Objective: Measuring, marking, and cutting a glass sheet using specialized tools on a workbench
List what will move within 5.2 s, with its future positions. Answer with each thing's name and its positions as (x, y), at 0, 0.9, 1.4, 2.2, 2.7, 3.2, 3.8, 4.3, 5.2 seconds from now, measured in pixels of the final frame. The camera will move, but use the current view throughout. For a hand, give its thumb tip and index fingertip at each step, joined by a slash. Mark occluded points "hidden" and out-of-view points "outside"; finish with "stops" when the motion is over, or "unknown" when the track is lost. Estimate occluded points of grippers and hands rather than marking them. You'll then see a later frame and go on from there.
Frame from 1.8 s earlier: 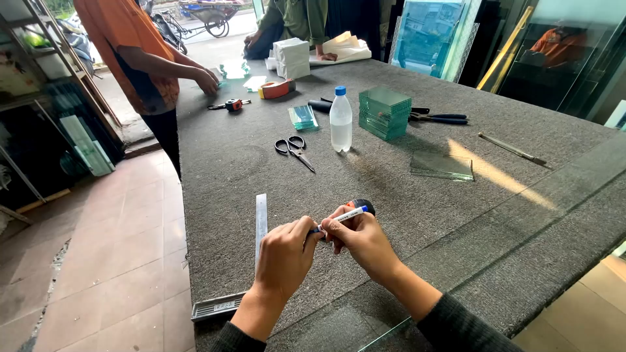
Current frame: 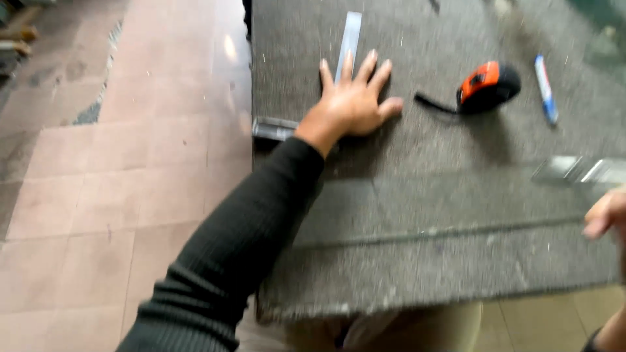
steel try square: (345, 59) (338, 114) (346, 203) (336, 201) (338, 195) (338, 190) (334, 187) (330, 183) (328, 182)
glass cutter with clear handle and brass end: (599, 171) (354, 335) outside outside outside (502, 277) (450, 230) (435, 211) (433, 244)
left hand: (402, 102)/(387, 65) (304, 153)/(309, 132) (318, 275)/(311, 242) (317, 277)/(312, 253) (339, 285)/(340, 233) (340, 270)/(339, 227) (332, 266)/(335, 226) (322, 261)/(331, 226) (318, 247)/(328, 224)
right hand: (596, 251)/(577, 275) (341, 323)/(340, 316) (421, 350)/(406, 344) outside outside (444, 236)/(428, 242) (375, 198)/(377, 203) (358, 185)/(360, 196) (353, 195)/(360, 207)

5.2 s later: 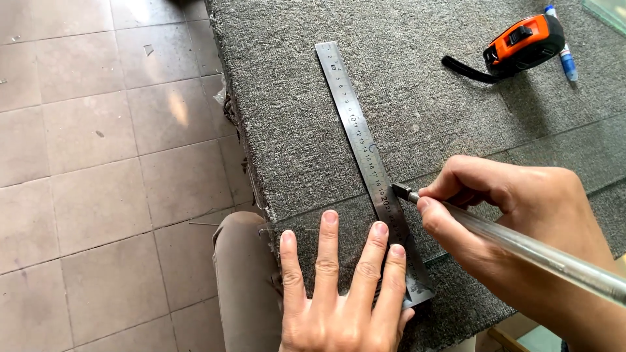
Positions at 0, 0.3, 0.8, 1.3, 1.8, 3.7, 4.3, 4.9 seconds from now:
steel try square: (379, 190) (378, 189) (379, 191) (392, 201) (347, 80) (347, 80) (347, 80) (334, 67)
glass cutter with clear handle and brass end: (523, 248) (518, 279) outside outside outside (502, 238) (508, 261) outside
small rectangular glass piece: hidden hidden hidden hidden hidden (13, 269) outside outside
left hand: (425, 303)/(398, 249) (425, 307)/(398, 248) (427, 302)/(403, 247) (436, 331)/(397, 286) (326, 170)/(302, 117) (45, 294)/(73, 337) outside (336, 137)/(334, 117)
right hand: (424, 205)/(434, 219) (432, 229)/(436, 232) (461, 303)/(460, 301) (522, 287)/(511, 290) (547, 273)/(530, 272) (502, 231)/(484, 226) (499, 242)/(487, 245) (606, 42)/(592, 50)

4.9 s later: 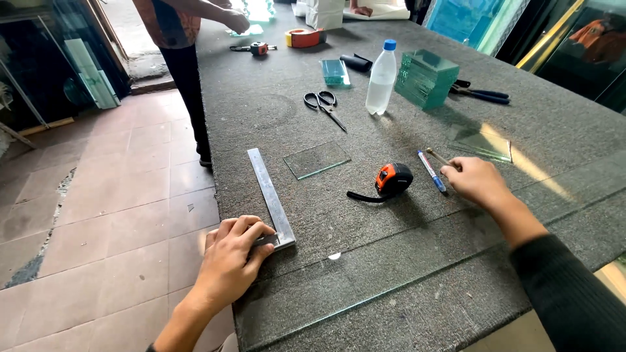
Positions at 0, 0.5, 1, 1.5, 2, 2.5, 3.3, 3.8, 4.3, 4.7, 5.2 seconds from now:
steel try square: (276, 208) (275, 196) (268, 193) stops
orange and black tape measure: (393, 180) (393, 180) (393, 180) (389, 182) (375, 188) (236, 283) (327, 269) (325, 266) (331, 264) (386, 242) (360, 246)
white marker with blue end: (429, 167) (426, 162) (422, 156) (403, 152) (385, 161) (235, 245) (329, 241) (327, 238) (342, 234) (408, 212) (381, 175)
glass cutter with clear handle and brass end: (452, 166) (435, 165) stops
long clear glass strip: (445, 244) (445, 244) (430, 242) (430, 247) (360, 278) stops
left hand: (273, 246)/(274, 236) (279, 232)/(277, 224) (316, 276)/(316, 260) (289, 289)/(291, 272) (185, 294)/(188, 273) (216, 283)/(215, 270) (207, 306)/(195, 302) (290, 331)/(266, 288) (306, 330)/(277, 283) (313, 317)/(284, 278) (311, 315)/(283, 279)
right hand: (443, 169)/(447, 173) (400, 152)/(390, 159) (433, 160)/(429, 167) (379, 180)/(401, 174) (364, 200)/(380, 189) (223, 317)/(210, 274) (328, 293)/(326, 264) (324, 293)/(330, 259) (339, 289)/(326, 249) (400, 255)/(385, 227) (380, 180)/(378, 198)

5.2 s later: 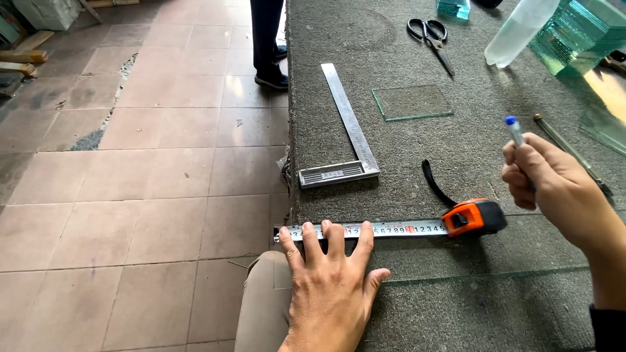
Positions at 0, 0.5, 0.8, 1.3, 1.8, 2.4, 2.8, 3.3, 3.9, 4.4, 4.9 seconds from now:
orange and black tape measure: (474, 218) (466, 215) (467, 215) (487, 210) (526, 205) (523, 201) (523, 202) (524, 200) (524, 201) (535, 202) (529, 215)
white marker with blue end: (518, 142) (481, 127) (548, 110) (425, 166) (446, 190) (431, 195) (431, 196) (430, 195) (430, 195) (476, 177) (556, 219)
right hand: (516, 147)/(503, 168) (480, 136)/(473, 148) (547, 94)/(536, 103) (397, 151)/(415, 163) (412, 190)/(432, 188) (394, 196)/(422, 201) (393, 196)/(421, 203) (392, 197)/(423, 203) (393, 196)/(423, 202) (452, 161)/(433, 182) (505, 225)/(531, 206)

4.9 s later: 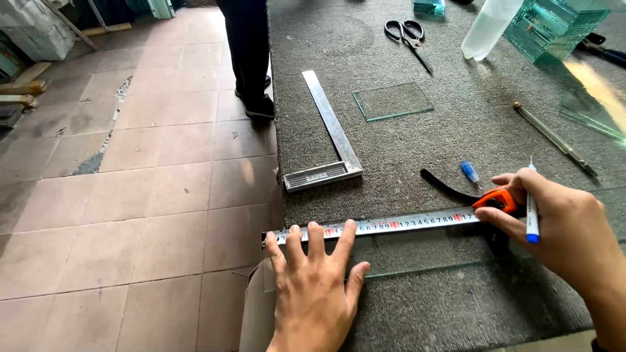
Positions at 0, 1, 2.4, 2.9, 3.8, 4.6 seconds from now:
orange and black tape measure: (503, 203) (503, 231) (472, 208) (476, 209) (509, 225) (490, 262)
white marker with blue end: (532, 205) (545, 238) (439, 259) (437, 259) (561, 233) (526, 284)
left hand: (365, 264)/(349, 222) (400, 312)/(359, 254) (390, 308)/(364, 262) (390, 308)/(366, 262) (394, 316)/(364, 267) (377, 277)/(382, 257)
right hand: (485, 214)/(509, 194) (491, 237)/(519, 233) (403, 253)/(435, 265) (400, 253)/(429, 267) (534, 195)/(493, 225) (461, 282)/(512, 279)

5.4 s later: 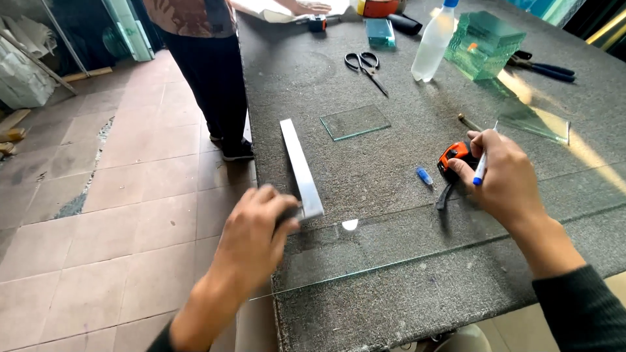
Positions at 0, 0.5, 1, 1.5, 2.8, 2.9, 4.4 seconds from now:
steel try square: (304, 178) (328, 229) (328, 227) (329, 227) (326, 227) (326, 227) (329, 236)
white marker with blue end: (484, 158) (435, 184) (429, 167) (433, 168) (468, 272) (462, 272) (351, 139)
blue marker cap: (424, 176) (424, 176) hidden hidden (354, 296) (356, 295) (330, 149)
glass cutter with clear handle and brass end: (472, 126) (472, 126) (472, 126) (472, 126) (472, 126) (472, 126) (491, 140)
left hand: (300, 221)/(297, 209) (325, 294)/(319, 271) (327, 295)/(319, 275) (326, 295)/(318, 273) (353, 289)/(353, 285) (357, 288)/(357, 286) (344, 314)/(340, 253)
right hand: (451, 163)/(473, 155) (409, 188)/(419, 179) (417, 173)/(422, 166) (419, 172)/(424, 167) (444, 281)/(424, 281) (435, 280)/(417, 285) (485, 142)/(501, 146)

